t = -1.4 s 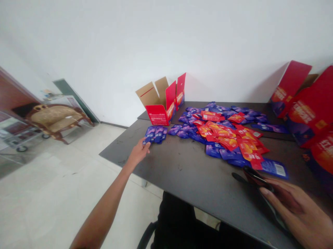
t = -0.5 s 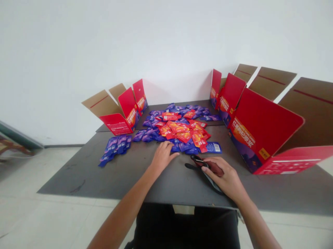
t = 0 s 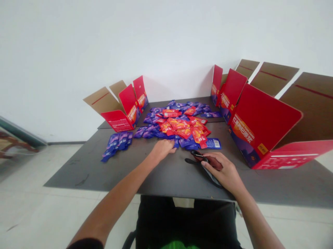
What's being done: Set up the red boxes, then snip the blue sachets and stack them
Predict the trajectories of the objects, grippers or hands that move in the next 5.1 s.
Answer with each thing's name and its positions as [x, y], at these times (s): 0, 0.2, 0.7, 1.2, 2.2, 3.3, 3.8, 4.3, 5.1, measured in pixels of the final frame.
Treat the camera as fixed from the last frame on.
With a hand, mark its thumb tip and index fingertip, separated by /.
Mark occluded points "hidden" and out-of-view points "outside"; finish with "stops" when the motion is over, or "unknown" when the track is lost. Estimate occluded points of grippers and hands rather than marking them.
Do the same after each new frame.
black and dark red snipping tool: [207, 163] [208, 161] [209, 161] [177, 168] [169, 163] [158, 180] [159, 181] [159, 179] [163, 175]
blue sachet: [175, 142] [173, 147] [175, 171] [171, 177] [170, 177] [172, 166] [172, 166] [172, 164] [170, 171]
left hand: [176, 148]/[174, 146] [171, 156]/[172, 153] [174, 190]/[176, 177] [174, 199]/[177, 191] [172, 198]/[177, 191] stops
right hand: [203, 163]/[203, 156] [205, 162]/[204, 155] [205, 161]/[205, 155] [178, 173]/[174, 162] [169, 166]/[166, 158] [162, 180]/[158, 174] [162, 180]/[158, 173] [163, 177]/[158, 171] [164, 176]/[160, 171]

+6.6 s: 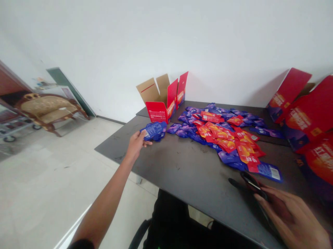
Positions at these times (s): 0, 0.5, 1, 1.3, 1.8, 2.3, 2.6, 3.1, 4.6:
black and dark red snipping tool: [266, 200] [266, 199] [266, 198] [266, 197] [265, 196] [264, 196] [265, 196] [264, 196] [215, 183]
blue sachet: hidden hidden hidden hidden [198, 140] [198, 140] [202, 141] [204, 144] [206, 196]
left hand: [146, 130]/[147, 134] [151, 130]/[151, 131] [153, 132]/[147, 129] [154, 133]/[149, 129] [200, 151]/[197, 144] [199, 144]/[198, 139] [203, 142]/[198, 140] [202, 147]/[199, 148] [199, 217]/[207, 210]

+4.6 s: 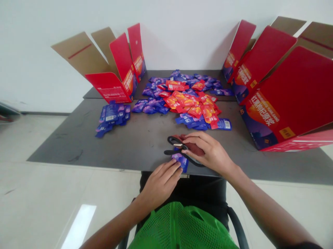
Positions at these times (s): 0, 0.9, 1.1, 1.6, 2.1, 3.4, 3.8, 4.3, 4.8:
black and dark red snipping tool: [185, 148] [179, 138] [172, 152] [172, 154] [169, 161] [180, 135] [177, 140] [177, 143] [174, 150]
blue sachet: [181, 160] [180, 156] [182, 167] [181, 169] [181, 147] [180, 155] [180, 157] [180, 159] [179, 161]
right hand: [185, 154]/[182, 143] [177, 141]/[176, 134] [173, 157]/[170, 146] [173, 158]/[170, 148] [172, 162]/[168, 153] [178, 139]/[176, 131] [177, 144]/[175, 137] [177, 146]/[174, 138] [175, 154]/[170, 147]

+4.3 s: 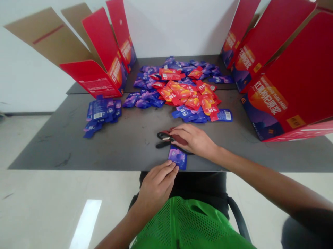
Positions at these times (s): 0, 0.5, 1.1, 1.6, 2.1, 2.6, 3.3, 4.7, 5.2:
black and dark red snipping tool: [174, 139] [171, 147] [168, 157] [201, 129] [223, 138] [225, 137] [220, 137] [170, 148] [175, 130]
blue sachet: [178, 156] [178, 158] [179, 141] [179, 150] [180, 151] [173, 143] [177, 144] [175, 147] [174, 147]
left hand: [173, 176]/[180, 168] [173, 176]/[180, 169] [172, 177]/[179, 171] [183, 175]/[182, 163] [169, 166]/[175, 156] [164, 148]/[161, 155] [174, 167]/[174, 157] [174, 171]/[178, 164] [174, 172]/[179, 161]
right hand: [174, 142]/[170, 134] [173, 152]/[167, 145] [170, 158]/[165, 151] [198, 135]/[198, 123] [220, 140]/[223, 131] [220, 139]/[223, 131] [216, 140]/[218, 131] [173, 151]/[166, 142] [175, 135]/[170, 126]

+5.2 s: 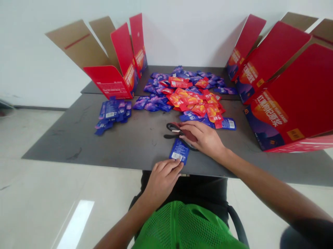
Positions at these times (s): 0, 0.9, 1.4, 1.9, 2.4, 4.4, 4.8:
black and dark red snipping tool: [183, 133] [185, 129] [184, 128] [181, 134] [179, 138] hidden [225, 147]
blue sachet: [180, 150] [181, 148] [180, 148] [179, 150] [179, 152] [119, 104] [125, 104]
left hand: [179, 174]/[183, 164] [179, 173]/[183, 164] [179, 173]/[183, 164] [179, 174]/[183, 164] [179, 173]/[183, 164] [121, 113]/[119, 108] [139, 126]/[139, 123]

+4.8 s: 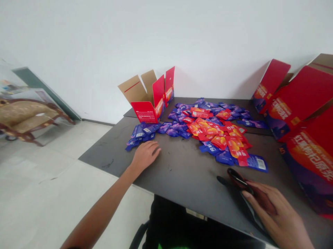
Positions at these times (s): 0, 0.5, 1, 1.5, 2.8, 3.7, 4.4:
black and dark red snipping tool: [250, 192] [247, 192] [249, 191] [250, 191] [249, 189] [197, 175] [200, 178]
blue sachet: hidden [166, 128] [166, 128] [169, 128] [205, 183] [200, 194] [199, 196]
left hand: [159, 149]/[159, 146] [171, 146]/[170, 143] [182, 137]/[178, 129] [178, 134]/[179, 130] [206, 212]/[207, 199] [194, 219]/[204, 211] [196, 222]/[203, 213]
right hand: [246, 197]/[246, 184] [245, 195]/[245, 184] [245, 193]/[245, 183] [246, 193]/[245, 183] [245, 191]/[246, 182] [197, 178]/[195, 168] [200, 183]/[197, 172]

